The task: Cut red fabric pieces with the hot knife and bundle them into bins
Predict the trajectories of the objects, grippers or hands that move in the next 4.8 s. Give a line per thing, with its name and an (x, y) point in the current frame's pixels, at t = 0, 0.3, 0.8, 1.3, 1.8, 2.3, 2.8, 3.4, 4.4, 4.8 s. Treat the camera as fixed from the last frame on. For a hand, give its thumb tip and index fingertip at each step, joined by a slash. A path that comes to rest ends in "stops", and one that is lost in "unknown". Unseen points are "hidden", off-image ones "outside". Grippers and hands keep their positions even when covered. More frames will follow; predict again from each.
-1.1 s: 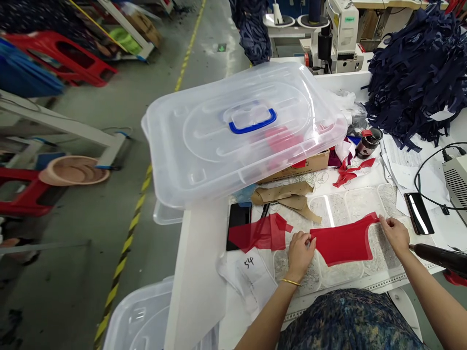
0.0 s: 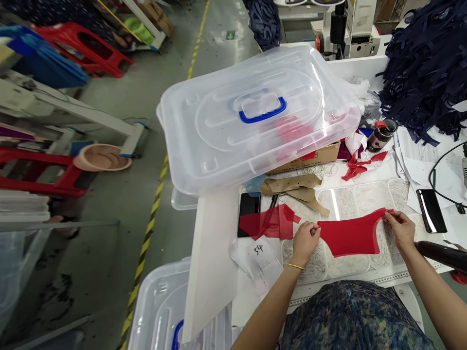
left hand: (316, 229)/(318, 233) (316, 227)/(317, 231) (316, 228)/(317, 231) (327, 234)/(331, 228) (327, 237)/(331, 231) (327, 237)/(331, 230) (328, 240)/(332, 231) (323, 241)/(328, 233) (267, 280)/(253, 286) (259, 293)/(259, 304)
right hand: (384, 211)/(387, 212) (382, 210)/(386, 212) (381, 211)/(386, 214) (381, 211)/(385, 214) (394, 215)/(400, 212) (388, 222)/(387, 210) (392, 223)/(391, 213) (392, 222)/(393, 212) (376, 228)/(375, 220) (370, 230)/(369, 222)

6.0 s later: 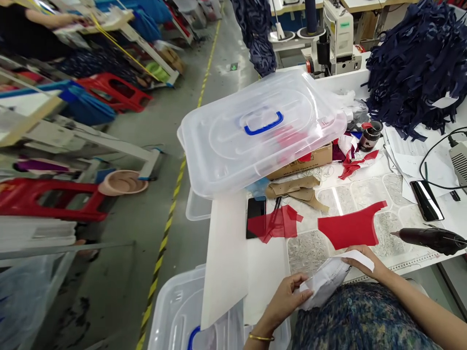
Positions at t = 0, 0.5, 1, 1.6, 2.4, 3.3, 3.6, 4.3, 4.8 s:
red fabric panel: (351, 228) (351, 228) (351, 228) (351, 228) (351, 228) (351, 228) (351, 228) (351, 228) (356, 244)
white paper pattern marked 54: (330, 276) (354, 259) (350, 229) stops
left hand: (314, 291)/(310, 285) (328, 253)/(328, 257) (319, 227)/(317, 219) (332, 242)/(336, 229) (336, 242)/(338, 231) (336, 242)/(339, 231) (336, 241)/(339, 231) (333, 235)/(329, 220) (328, 228)/(325, 224)
right hand: (341, 258)/(349, 265) (366, 247)/(370, 253) (367, 219)/(374, 227) (362, 217)/(367, 223) (378, 206)/(378, 212) (376, 204)/(380, 211) (377, 205)/(383, 208) (380, 203)/(389, 205) (385, 203)/(388, 205)

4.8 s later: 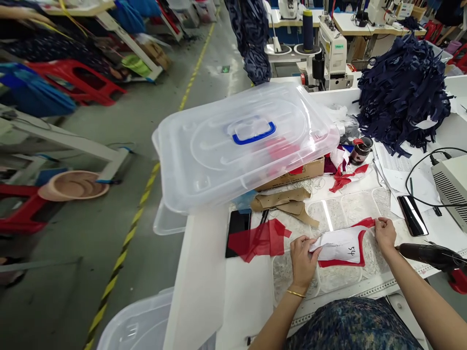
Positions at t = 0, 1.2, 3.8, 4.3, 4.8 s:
red fabric panel: (347, 262) (326, 255) hidden hidden hidden
white paper pattern marked 54: (339, 245) (229, 287) hidden hidden hidden
clear bin lid with blue handle: (247, 142) (247, 142) (245, 132) (251, 95) (255, 97)
left hand: (318, 245)/(316, 241) (221, 317)/(237, 321) (186, 168)/(182, 167) (183, 119)/(180, 121) unknown
right hand: (375, 218)/(378, 220) (344, 233)/(344, 230) unknown

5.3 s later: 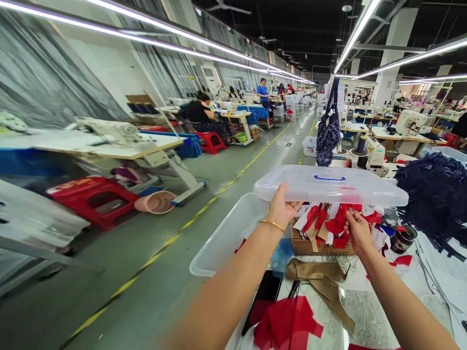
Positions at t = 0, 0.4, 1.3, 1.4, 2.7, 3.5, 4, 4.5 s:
clear bin lid with blue handle: (330, 185) (326, 194) stops
red fabric panel with narrow tail: (349, 216) (339, 234) (347, 343) (342, 342) outside outside outside outside
left hand: (289, 185)/(288, 186) (288, 202)/(287, 202) (355, 324)/(346, 324) (349, 333)/(339, 332) outside outside outside outside
right hand: (343, 210)/(346, 215) (345, 235)/(346, 243) (366, 318)/(375, 342) (369, 326)/(371, 340) outside outside outside outside

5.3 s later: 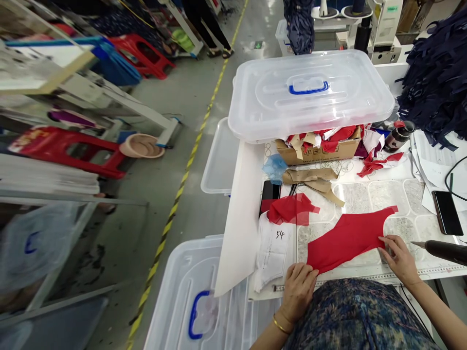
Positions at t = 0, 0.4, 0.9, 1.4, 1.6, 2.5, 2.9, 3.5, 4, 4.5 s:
red fabric panel: (363, 228) (363, 228) (363, 228) (363, 228) (360, 228) (363, 219) (372, 184) (360, 204) (361, 196) (361, 194)
red fabric panel with narrow tail: (333, 249) (332, 251) (332, 254) (331, 258) (323, 262) (319, 253) (321, 253) (322, 250) stops
left hand: (313, 272)/(319, 271) (312, 274)/(319, 275) (313, 275)/(323, 274) (313, 279)/(320, 279) (310, 278)/(317, 279) (309, 272)/(314, 271) (311, 270)/(317, 269) (319, 268)/(325, 265) (319, 265)/(325, 263) (316, 259)/(321, 258)
right hand: (382, 246)/(379, 240) (383, 244)/(382, 245) (384, 249)/(384, 252) (380, 245)/(377, 243) (373, 244)/(371, 243) (380, 221)/(379, 223) (383, 191)/(382, 194) (368, 208)/(369, 205) (370, 198)/(368, 201) (377, 193)/(375, 193)

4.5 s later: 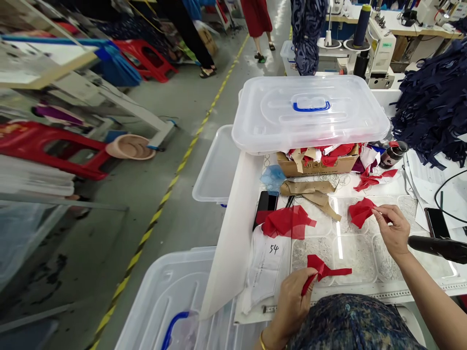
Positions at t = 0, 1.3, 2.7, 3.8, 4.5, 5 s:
red fabric panel: (360, 212) (349, 227) (351, 241) (330, 240) (349, 225) (355, 224)
left hand: (313, 277)/(318, 276) (343, 227)/(341, 227) (310, 252)/(314, 241) (325, 251)/(322, 251) (315, 242)/(319, 248) (329, 264)/(342, 251)
right hand: (375, 210)/(372, 210) (354, 232)/(353, 235) (357, 235)/(355, 243) (343, 232)/(336, 228) (379, 223)/(378, 225) (387, 238)/(378, 229)

